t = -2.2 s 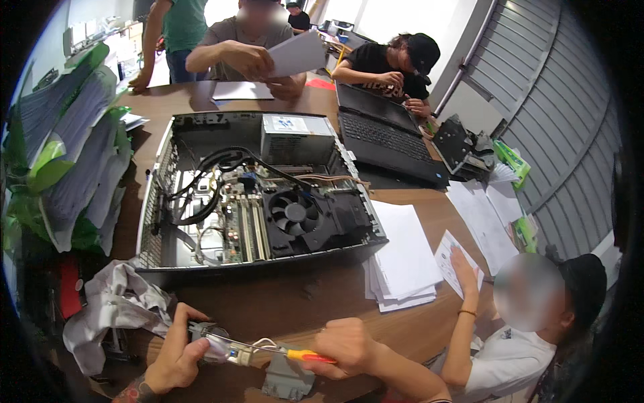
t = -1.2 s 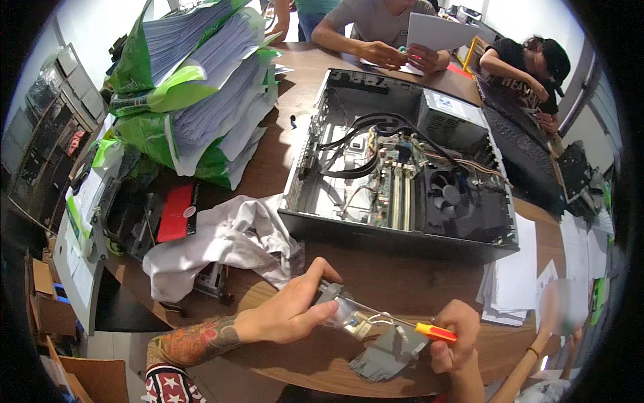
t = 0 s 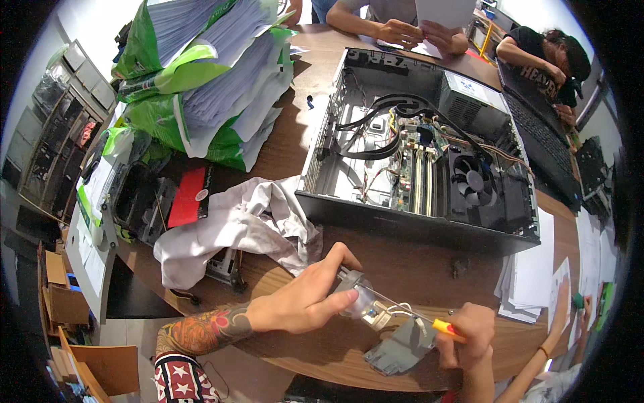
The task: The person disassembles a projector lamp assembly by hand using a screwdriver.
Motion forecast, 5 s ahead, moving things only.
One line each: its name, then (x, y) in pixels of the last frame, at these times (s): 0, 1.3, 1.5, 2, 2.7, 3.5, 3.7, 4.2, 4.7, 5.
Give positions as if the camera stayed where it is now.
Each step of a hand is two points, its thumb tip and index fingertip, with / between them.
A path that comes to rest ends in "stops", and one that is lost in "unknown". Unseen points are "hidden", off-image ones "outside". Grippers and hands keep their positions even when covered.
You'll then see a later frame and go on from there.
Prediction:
right hand: (435, 337)/(448, 321) (438, 334)/(454, 321) (431, 336)/(450, 327) (427, 340)/(449, 325) (437, 339)/(458, 323) (435, 336)/(450, 326) (431, 342)/(444, 329) (431, 343)/(448, 331) (422, 337)/(448, 320) (426, 336)/(447, 326)

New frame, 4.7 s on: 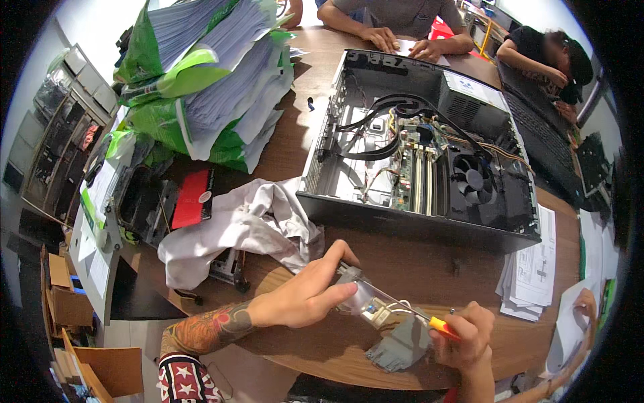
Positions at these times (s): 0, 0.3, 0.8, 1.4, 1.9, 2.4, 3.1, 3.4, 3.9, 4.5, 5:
projector lamp assembly with white wires: (361, 296) (359, 299) (362, 300) (361, 299) (362, 299) (348, 308) (351, 308) (351, 307) (357, 307) (360, 301) (363, 295)
yellow and red screwdriver: (429, 320) (428, 318) (432, 326) (421, 329) (424, 324) (479, 303) (465, 321) (463, 320) (469, 319) (471, 324) (445, 328)
left hand: (356, 287)/(350, 263) (356, 292)/(352, 265) (359, 296)/(355, 265) (358, 292)/(352, 265) (357, 294)/(352, 264) (354, 312)/(358, 277) (357, 317)/(359, 282) (355, 316)/(358, 281) (356, 317)/(371, 293) (344, 324)/(375, 277) (350, 307)/(368, 266)
right hand: (421, 334)/(446, 317) (425, 334)/(446, 323) (427, 341)/(441, 331) (412, 341)/(435, 331) (418, 335)/(430, 332) (483, 306)/(488, 307) (467, 324)/(479, 322) (467, 323)/(480, 321) (473, 324)/(483, 319) (476, 329)/(482, 323) (447, 336)/(456, 329)

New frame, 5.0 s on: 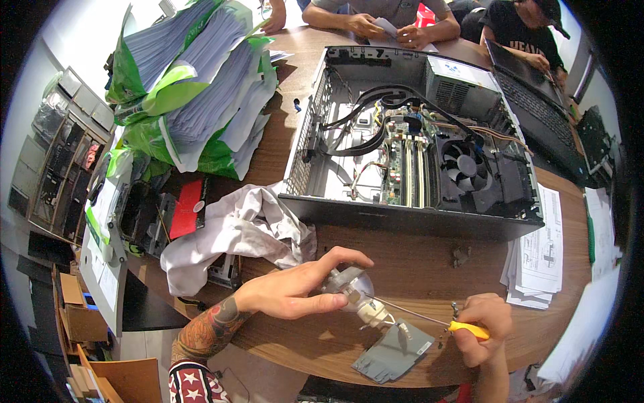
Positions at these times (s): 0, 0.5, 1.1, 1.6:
left hand: (345, 306)/(364, 264) (350, 308)/(365, 266) (352, 310)/(367, 265) (356, 314)/(367, 265)

